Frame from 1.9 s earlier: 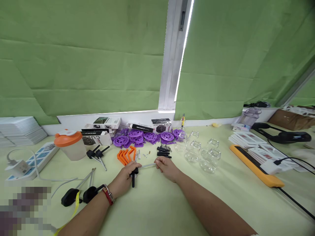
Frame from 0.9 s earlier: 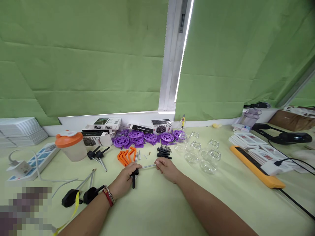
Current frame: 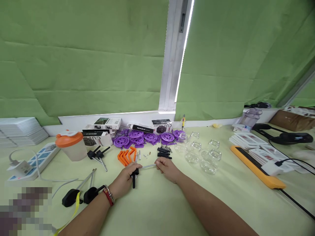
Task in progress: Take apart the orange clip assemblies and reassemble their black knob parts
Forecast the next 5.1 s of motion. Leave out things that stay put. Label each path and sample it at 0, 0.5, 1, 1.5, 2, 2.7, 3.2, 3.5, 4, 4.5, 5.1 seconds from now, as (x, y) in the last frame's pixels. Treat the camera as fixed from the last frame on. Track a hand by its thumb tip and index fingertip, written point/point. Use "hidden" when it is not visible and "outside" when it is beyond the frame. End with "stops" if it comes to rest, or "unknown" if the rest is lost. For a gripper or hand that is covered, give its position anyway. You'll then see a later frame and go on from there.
black knob with metal rod: (136, 172) (136, 172) (136, 172) (135, 172) (136, 172) (105, 178) (90, 198) stops
black knob with metal rod: (99, 154) (99, 154) (99, 154) (99, 154) (99, 154) (99, 154) (99, 154) (99, 155) (100, 157) (116, 154) (139, 194)
left hand: (133, 175)/(144, 168) (134, 175)/(145, 168) (136, 174)/(145, 168) (135, 174)/(144, 170) (133, 176)/(144, 170) (96, 177)/(101, 176) (100, 169)/(98, 171) (99, 162)/(106, 151) (96, 161)/(103, 160) (114, 160)/(116, 161) (138, 190)/(137, 190)
right hand: (157, 162)/(156, 166) (157, 164)/(156, 165) (157, 162)/(154, 166) (157, 165)/(155, 166) (157, 165)/(155, 166) (156, 164)/(155, 166) (155, 165)/(155, 167) (155, 165)/(154, 167) (155, 166)/(154, 167) (153, 155)/(150, 154) (152, 156)/(150, 159)

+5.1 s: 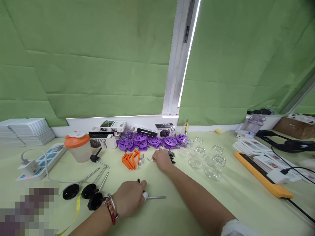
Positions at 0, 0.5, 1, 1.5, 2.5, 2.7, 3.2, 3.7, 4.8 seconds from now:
black knob with metal rod: (146, 197) (144, 189) (142, 177) (142, 175) (143, 172) stops
left hand: (143, 193)/(142, 193) (147, 203)/(142, 193) (149, 183)/(141, 184) (147, 176)/(143, 177) (142, 170)/(143, 174) (142, 168)/(143, 172) (144, 164)/(143, 172) (143, 166)/(143, 172) unknown
right hand: (156, 160)/(154, 162) (162, 173)/(158, 174) (162, 164)/(161, 166) (162, 165)/(162, 167) (161, 166)/(161, 165) (161, 165)/(162, 163) (161, 164)/(162, 165) (162, 161)/(162, 169) (161, 163)/(162, 167)

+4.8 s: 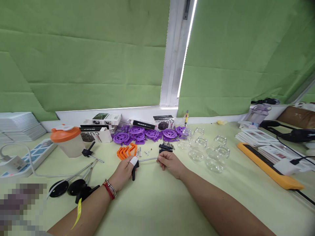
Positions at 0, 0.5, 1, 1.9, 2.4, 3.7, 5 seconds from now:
black knob with metal rod: (136, 164) (137, 164) (136, 164) (137, 164) (137, 164) (136, 165) (95, 178)

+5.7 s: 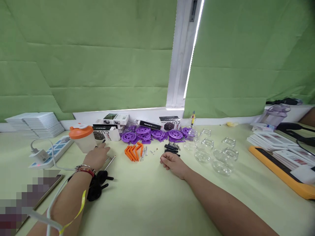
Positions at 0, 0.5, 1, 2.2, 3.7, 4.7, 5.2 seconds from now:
black knob with metal rod: (99, 146) (93, 150) hidden (148, 173) (145, 169) stops
left hand: (103, 155)/(110, 151) (102, 154)/(107, 155) (130, 163)/(147, 155) (145, 176)/(149, 175) (150, 172)/(146, 165) (149, 168)/(149, 174) (149, 168)/(149, 174)
right hand: (161, 158)/(162, 162) (162, 158)/(162, 161) (163, 160)/(161, 160) (159, 156)/(157, 159) (161, 166)/(161, 167) (162, 163)/(164, 170) (161, 161)/(163, 169)

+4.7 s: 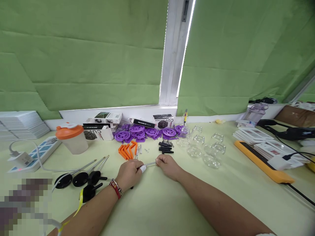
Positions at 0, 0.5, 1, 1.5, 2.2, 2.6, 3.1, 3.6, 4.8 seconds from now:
black knob with metal rod: (140, 167) (139, 167) (138, 167) (139, 166) (136, 168) (136, 160) (137, 159) (137, 159) (134, 161)
left hand: (144, 166)/(144, 171) (144, 166)/(143, 171) (144, 165)/(144, 170) (143, 165)/(143, 170) (137, 173)/(141, 163) (141, 164)/(141, 157) (142, 164)/(141, 158) stops
right hand: (156, 160)/(158, 167) (156, 158)/(157, 166) (156, 160)/(156, 161) (156, 158)/(156, 165) (157, 161)/(157, 161) (159, 154)/(160, 159) (158, 154)/(160, 157) (158, 154)/(159, 156) (158, 156)/(160, 160)

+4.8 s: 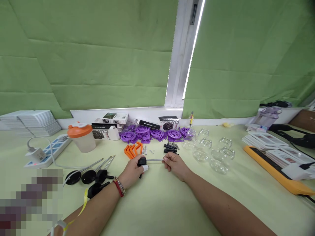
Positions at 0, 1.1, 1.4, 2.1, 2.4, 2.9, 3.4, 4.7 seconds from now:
black knob with metal rod: (95, 189) (95, 189) (95, 189) (98, 184) (94, 185) (101, 175) (110, 166) (108, 166)
black knob with metal rod: (101, 175) (101, 175) (101, 175) (104, 172) (102, 172) (106, 164) (110, 158) (110, 157)
black knob with metal rod: (143, 161) (102, 155) stops
black knob with metal rod: (73, 177) (73, 177) (73, 177) (73, 177) (73, 177) (72, 177) (81, 171) (82, 170)
small black plastic peg: hidden hidden hidden hidden hidden hidden (169, 150) (158, 163)
left hand: (147, 167)/(147, 161) (101, 160)/(99, 160) unknown
right hand: (164, 157)/(165, 162) (164, 157)/(163, 162) (164, 157)/(163, 163) (164, 157)/(162, 163) (164, 158)/(162, 163) (164, 157)/(162, 163) (167, 155)/(166, 156) (160, 167)/(158, 164)

